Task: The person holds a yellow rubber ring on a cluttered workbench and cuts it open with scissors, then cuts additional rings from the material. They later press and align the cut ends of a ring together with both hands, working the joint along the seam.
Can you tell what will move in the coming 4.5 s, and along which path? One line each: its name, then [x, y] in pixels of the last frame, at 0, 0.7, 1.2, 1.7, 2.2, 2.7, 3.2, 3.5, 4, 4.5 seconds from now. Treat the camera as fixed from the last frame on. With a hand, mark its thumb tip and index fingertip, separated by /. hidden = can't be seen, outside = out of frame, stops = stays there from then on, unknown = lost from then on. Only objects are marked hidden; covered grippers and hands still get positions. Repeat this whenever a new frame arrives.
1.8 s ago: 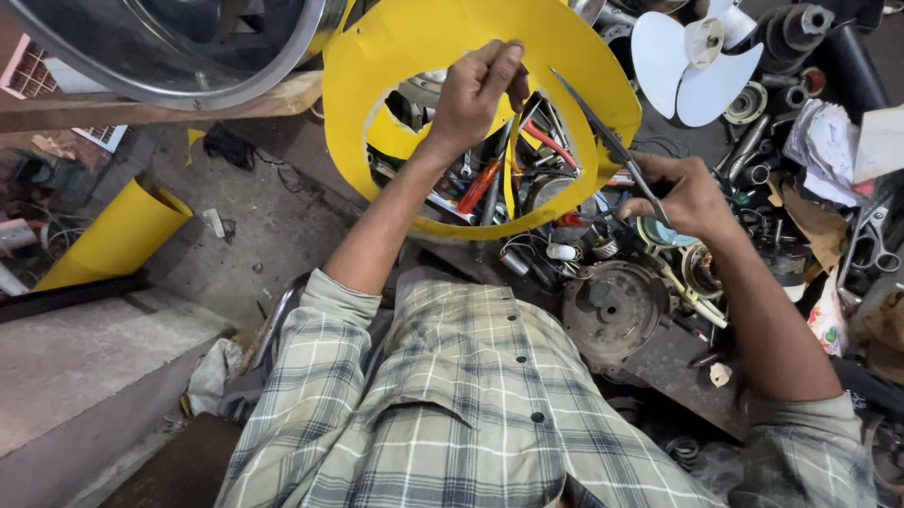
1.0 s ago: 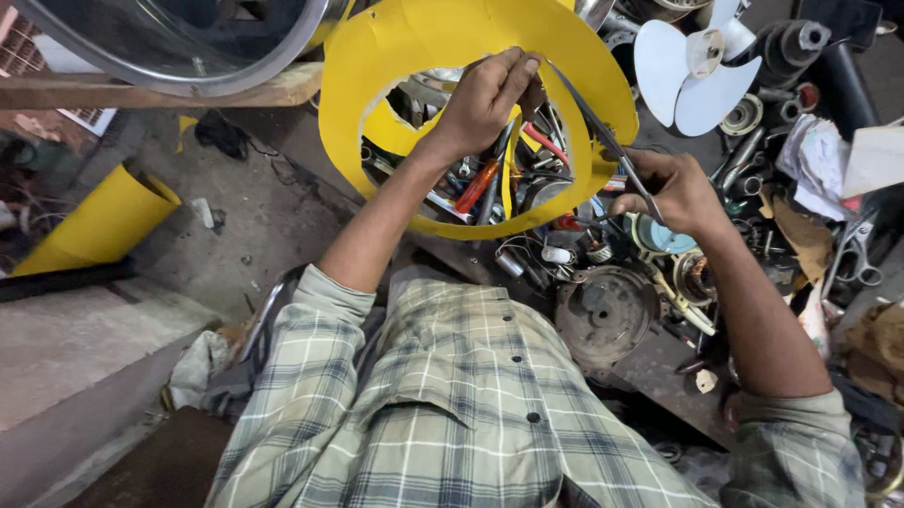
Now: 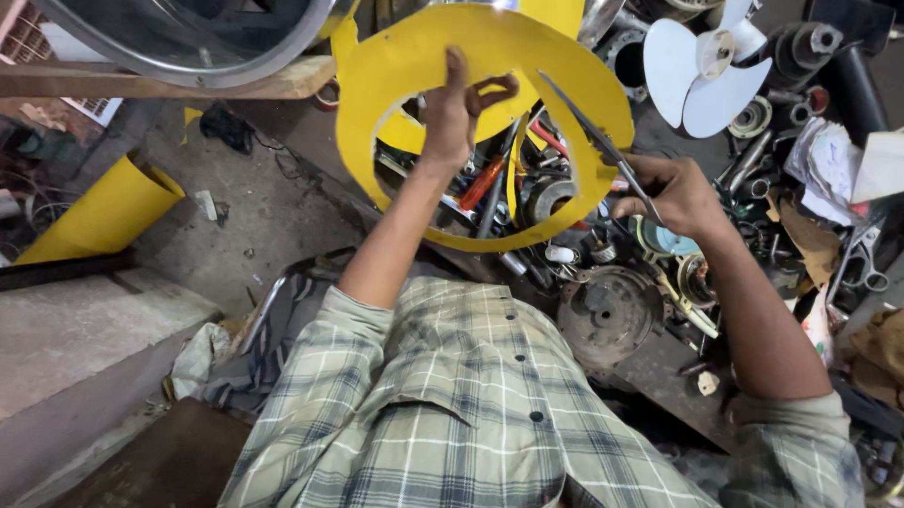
narrow yellow rubber ring: [482, 126] [473, 117] [471, 116] [448, 99] [440, 85] [437, 83] [425, 101] [423, 105] [436, 102] [427, 102]
left hand: [460, 56]/[502, 60] [479, 45]/[503, 43] [503, 53]/[518, 43] [520, 43]/[529, 32] [534, 31]/[548, 42] [490, 24]/[512, 29] [516, 43]/[529, 39] [526, 56]/[530, 50] [444, 22]/[472, 27] [459, 31]/[476, 10]
right hand: [610, 212]/[612, 160] [616, 210]/[612, 159] [623, 212]/[620, 161] [625, 209]/[625, 157] [622, 206]/[623, 153] [616, 212]/[618, 160] [610, 223]/[611, 174] stops

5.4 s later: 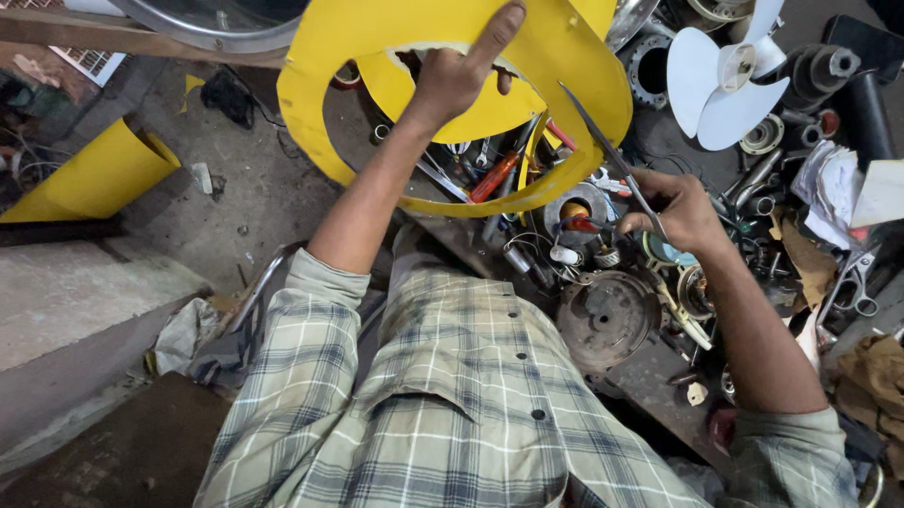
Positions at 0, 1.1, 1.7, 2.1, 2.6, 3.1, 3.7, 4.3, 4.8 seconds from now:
narrow yellow rubber ring: [453, 92] [455, 97] [461, 100] [460, 102] [473, 96] [471, 103] [483, 114] [482, 122] [475, 118]
left hand: [511, 27]/[523, 6] [536, 40]/[545, 40] [549, 45]/[554, 53] [550, 42]/[557, 40] [465, 21]/[501, 54] [491, 30]/[518, 37] [516, 48]/[539, 63] [527, 66]/[545, 71] [447, 14]/[475, 29]

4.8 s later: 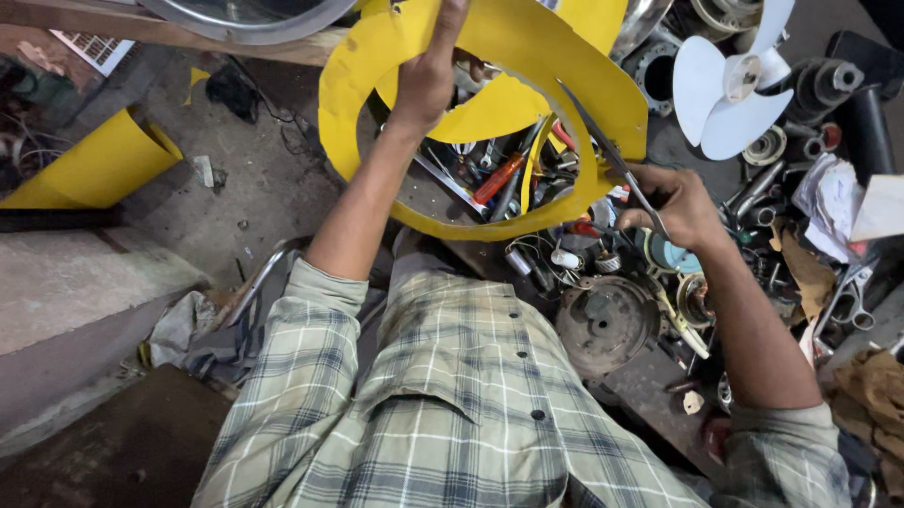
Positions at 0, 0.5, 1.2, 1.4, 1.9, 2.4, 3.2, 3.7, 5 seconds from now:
narrow yellow rubber ring: [480, 114] [482, 101] [480, 101] [480, 95] [480, 99] [478, 102] [473, 112] [477, 120] [474, 111]
left hand: [455, 7]/[482, 24] [495, 14]/outside [520, 15]/[534, 4] [528, 10]/[539, 7] [535, 9]/[543, 11] [547, 16]/[561, 3] [557, 34]/[560, 31] [487, 4]/[493, 48] [538, 25]/[548, 19]
right hand: [616, 227]/[619, 172] [621, 226]/[623, 172] [625, 222]/[626, 166] [623, 219]/[626, 164] [619, 217]/[623, 161] [615, 213]/[627, 157] [608, 220]/[614, 159] [617, 214]/[620, 163] [616, 206]/[622, 153]

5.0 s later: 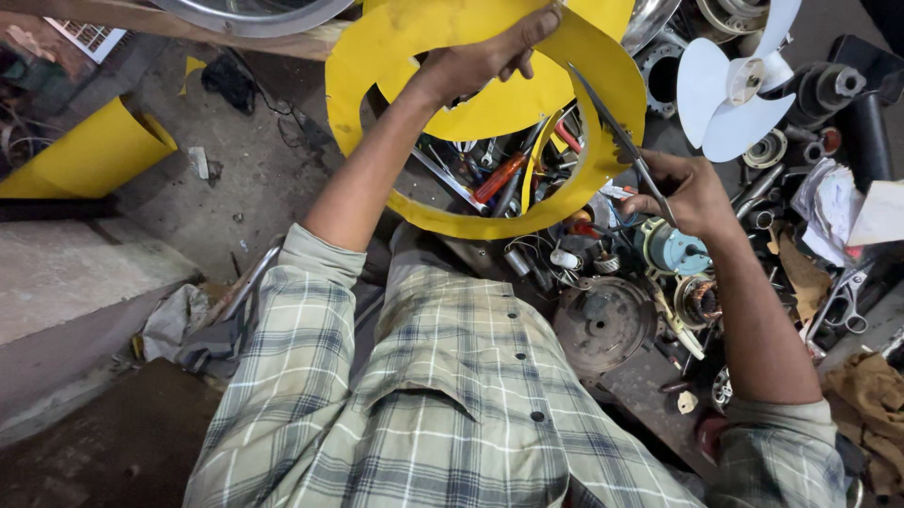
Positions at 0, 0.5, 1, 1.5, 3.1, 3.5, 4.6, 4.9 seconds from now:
large metal scissors: [630, 150] [629, 151] [638, 149] [624, 149] [696, 318] [689, 343] [582, 293] [605, 288]
narrow yellow rubber ring: [484, 110] [479, 108] [487, 107] [466, 116] hidden [697, 216] [690, 238] [690, 238]
wide yellow rubber ring with jagged hole: [496, 51] [496, 51] [496, 51] [496, 51] [496, 51] [496, 51] [516, 78] [536, 93]
left hand: [552, 26]/[562, 21] [563, 32]/[556, 40] [573, 37]/[559, 50] [566, 43]/[553, 53] unknown
right hand: [621, 210]/[628, 157] [623, 212]/[629, 160] [632, 213]/[640, 156] [625, 212]/[627, 163] [685, 328]/[662, 310] [669, 342]/[661, 328] [552, 310]/[546, 311] [571, 302]/[561, 304]

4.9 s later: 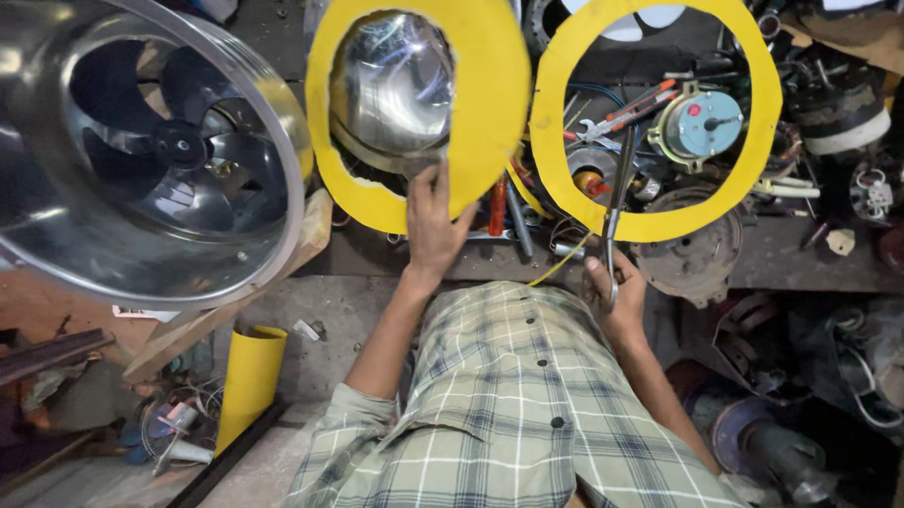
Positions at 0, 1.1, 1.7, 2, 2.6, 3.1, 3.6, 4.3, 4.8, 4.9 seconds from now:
large metal scissors: [613, 219] [600, 188] [568, 174] [563, 180] [527, 180] [523, 183] [520, 173] [545, 185] [610, 152] [612, 134]
wide yellow rubber ring with jagged hole: [418, 99] [480, 67] [515, 77] [490, 70] [522, 69] [524, 73] [533, 80] [450, 52] [497, 71] [500, 65]
left hand: [475, 206]/[444, 161] [368, 130]/[366, 97] [476, 200]/[468, 181] [466, 183]/[469, 178] [466, 157]/[466, 145] [459, 156]/[465, 146] [447, 119]/[451, 112] [392, 132]/[390, 117] [506, 230]/[515, 230] [501, 185]/[506, 183]
right hand: [588, 259]/[585, 263] [602, 246]/[622, 172] [582, 231]/[590, 165] [582, 238]/[587, 169] [525, 244]/[548, 175] [514, 244]/[540, 186] [508, 237]/[538, 171] [543, 246]/[573, 188] [577, 191]/[594, 173] [573, 176]/[593, 157]

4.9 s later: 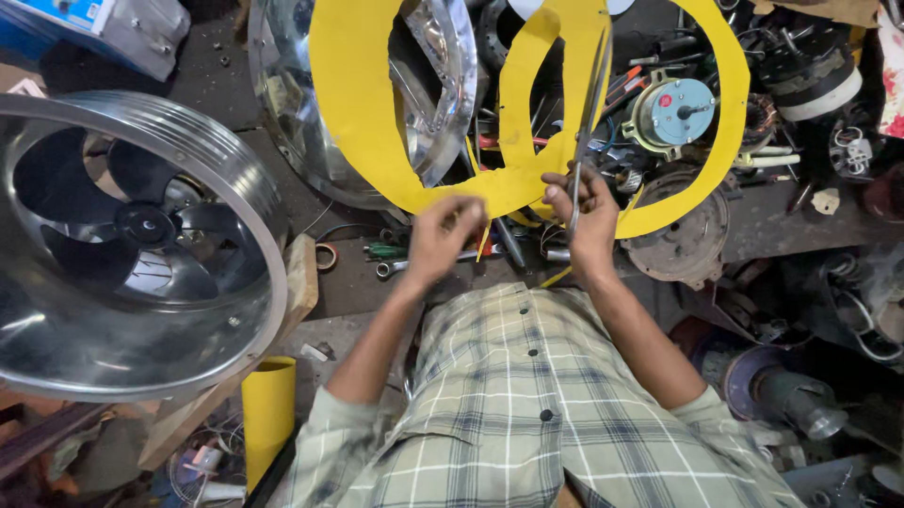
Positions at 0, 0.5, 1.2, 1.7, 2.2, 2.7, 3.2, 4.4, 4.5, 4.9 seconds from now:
large metal scissors: [583, 141] [585, 207] [579, 208] [581, 215] [637, 210] [575, 216] [579, 210] [620, 202] [620, 199] [615, 195]
wide yellow rubber ring with jagged hole: [459, 78] [455, 72] [445, 108] [446, 137] [450, 171] [465, 183] [469, 187] [452, 185] [450, 187] [447, 194]
left hand: [480, 210]/[485, 205] [583, 102]/[564, 87] [556, 85]/[553, 85] [540, 100]/[538, 98] [520, 118]/[520, 119] [521, 122]/[521, 121] [523, 127]/[525, 124] [467, 84]/[473, 79] [467, 85]/[471, 78] [472, 92]/[475, 84]
right hand: [551, 189]/[568, 165] [567, 257]/[567, 229] [595, 270]/[582, 240] [589, 271]/[581, 241] [622, 265]/[617, 231] [584, 270]/[571, 242] [577, 266]/[566, 236] [623, 258]/[620, 209] stops

